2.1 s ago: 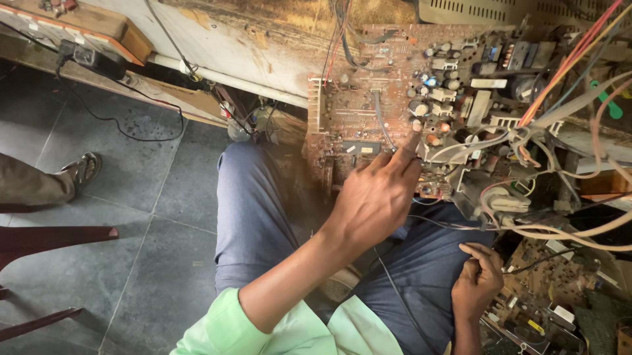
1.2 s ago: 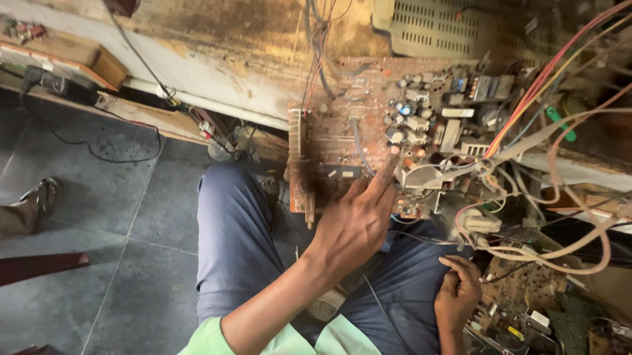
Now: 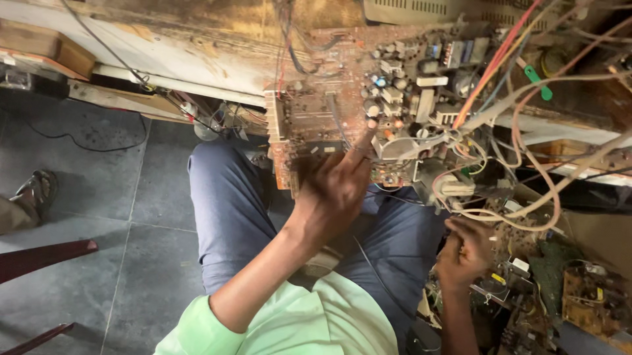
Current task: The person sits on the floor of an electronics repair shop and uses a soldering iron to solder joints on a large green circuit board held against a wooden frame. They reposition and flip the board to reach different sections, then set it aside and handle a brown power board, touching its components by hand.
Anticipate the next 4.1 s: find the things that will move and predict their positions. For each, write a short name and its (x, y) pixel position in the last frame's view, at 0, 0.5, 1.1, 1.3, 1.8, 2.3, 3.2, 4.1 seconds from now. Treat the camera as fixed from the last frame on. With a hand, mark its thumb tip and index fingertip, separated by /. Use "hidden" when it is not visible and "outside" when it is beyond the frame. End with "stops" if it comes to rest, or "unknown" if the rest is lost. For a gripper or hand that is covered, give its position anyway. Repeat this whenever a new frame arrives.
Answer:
left hand: (356, 175)/(360, 168) (363, 180)/(363, 163) (259, 163)/(257, 157) (267, 160)/(268, 156) (265, 142)/(266, 133) (270, 142)/(268, 132) (273, 139)/(274, 128) (268, 148)/(264, 109)
right hand: (454, 227)/(448, 220) (493, 200)/(487, 187) (484, 190)/(495, 191) (494, 182)/(523, 181) (483, 169)/(492, 158) (496, 177)/(504, 167) (486, 177)/(493, 165) (485, 171)/(490, 161)

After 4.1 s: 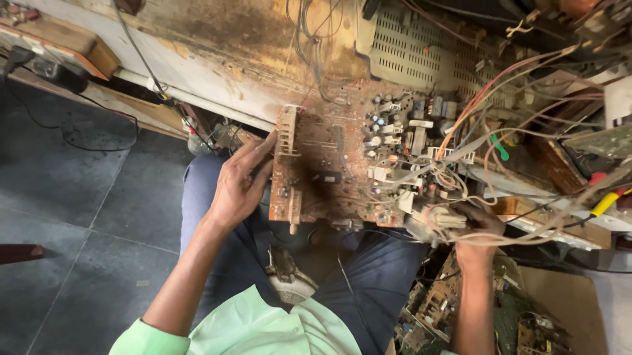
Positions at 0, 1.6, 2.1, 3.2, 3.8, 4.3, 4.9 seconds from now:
large circuit board with green underside and brown component side: (370, 156) (372, 131) (382, 123) (381, 121) (377, 128) (331, 125) (336, 120)
soldering iron with yellow and red handle: (620, 191) (620, 191) (620, 191) (620, 191) (620, 191) (620, 191) (602, 218)
left hand: (271, 164)/(274, 129) (274, 98)/(264, 86) (324, 189)/(316, 157) (324, 168)/(341, 156) (321, 165)/(330, 161) (285, 158)/(297, 146) (288, 155)/(299, 149)
right hand: (451, 211)/(455, 203) (454, 218)/(453, 231) (474, 203)/(472, 219) (475, 204)/(470, 214) (452, 216)/(450, 226) (461, 233)/(462, 229) (583, 227)/(597, 218)

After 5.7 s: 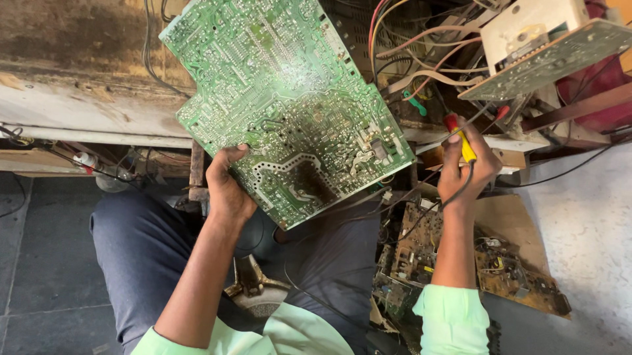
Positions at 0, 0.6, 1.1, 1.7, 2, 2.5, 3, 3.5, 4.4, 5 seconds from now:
large circuit board with green underside and brown component side: (281, 104) (296, 110) (315, 105) (310, 84) (306, 84) (312, 82) stops
soldering iron with yellow and red handle: (455, 128) (502, 149) (446, 172) (355, 210) (345, 205) (335, 203) (328, 203) stops
left hand: (239, 150)/(250, 141) (240, 150)/(249, 140) (251, 143)/(263, 135) (264, 142)/(275, 136) (263, 142)/(276, 134) (265, 139)/(275, 131) stops
right hand: (460, 133)/(462, 118) (511, 166)/(516, 146) (553, 279)/(565, 256) (374, 229)/(388, 200) (367, 219)/(376, 195) (357, 215)/(366, 189) (352, 216)/(357, 190) (350, 218)/(355, 196) stops

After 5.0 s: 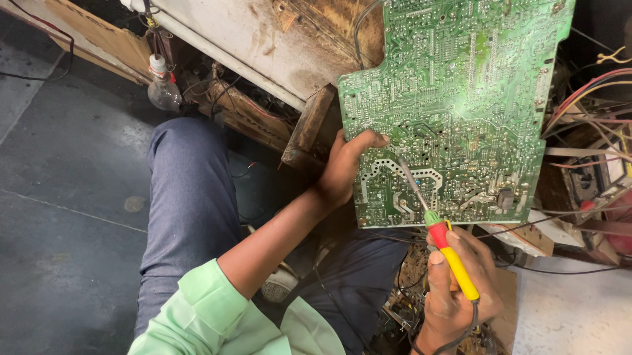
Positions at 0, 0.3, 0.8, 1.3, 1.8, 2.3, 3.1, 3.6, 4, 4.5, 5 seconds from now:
large circuit board with green underside and brown component side: (454, 109) (455, 110) (454, 110) (454, 110) (455, 111) (453, 112) (452, 113) (450, 113) (417, 114) (405, 105) (404, 105)
soldering iron with yellow and red handle: (439, 235) (439, 235) (436, 234) (444, 238) (443, 238) (439, 239) (434, 238) (438, 238) (442, 263) (507, 253) (553, 241)
left hand: (379, 138)/(383, 135) (379, 138)/(384, 133) (379, 138)/(386, 136) (379, 138)/(384, 133) (379, 139)/(384, 133) (378, 139)/(384, 137) (370, 143)/(381, 140) (372, 140)/(382, 140) (352, 138)/(360, 136) (353, 136)/(363, 117) (353, 135)/(362, 114)
right hand: (436, 253)/(449, 237) (437, 254)/(450, 238) (435, 255)/(446, 238) (441, 257)/(453, 240) (442, 255)/(454, 236) (437, 257)/(449, 241) (433, 256)/(445, 238) (437, 256)/(447, 238) (453, 290)/(463, 269) (505, 265)/(514, 254) (549, 254)/(562, 245)

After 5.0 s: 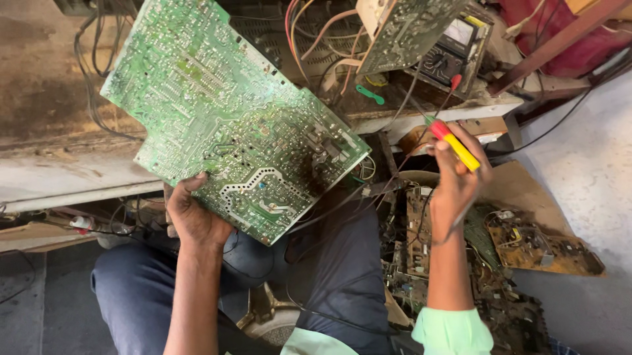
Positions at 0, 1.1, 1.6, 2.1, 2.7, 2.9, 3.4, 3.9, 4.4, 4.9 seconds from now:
large circuit board with green underside and brown component side: (229, 123) (250, 115) (240, 103) (249, 98) (243, 101) (244, 101) (241, 103) (238, 104) (243, 105) (247, 123)
soldering iron with yellow and red handle: (440, 130) hidden (257, 229) (240, 228) (251, 215) (251, 216) (259, 218) (257, 219) (260, 226) (481, 228)
left hand: (200, 178)/(206, 154) (212, 171)/(228, 158) (217, 169)/(225, 156) (225, 164)/(234, 153) (223, 165)/(233, 155) (223, 165)/(233, 156) (220, 166)/(232, 155) (219, 167)/(232, 156) (220, 170)/(233, 160) (210, 177)/(219, 169)

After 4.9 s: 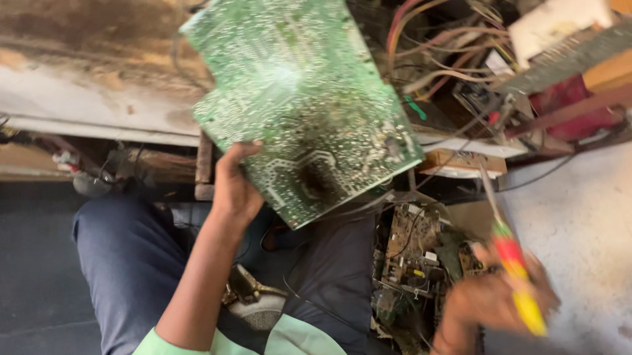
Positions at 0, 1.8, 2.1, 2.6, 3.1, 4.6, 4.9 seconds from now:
large circuit board with green underside and brown component side: (301, 104) (316, 100) (311, 97) (312, 89) (309, 90) stops
soldering iron with yellow and red handle: (508, 250) (500, 230) (344, 219) (319, 204) (314, 205) (411, 220) (418, 221)
left hand: (250, 147)/(259, 141) (254, 150)/(270, 142) (260, 145)/(273, 135) (264, 142)/(273, 132) (266, 142)/(272, 130) (214, 141)/(228, 122) (221, 160)/(221, 136)
right hand: (501, 250)/(513, 238) (481, 223)/(486, 207) (348, 236)/(366, 216) (321, 217)/(339, 203) (316, 217)/(334, 204) (424, 238)/(433, 218) (436, 237)/(440, 216)

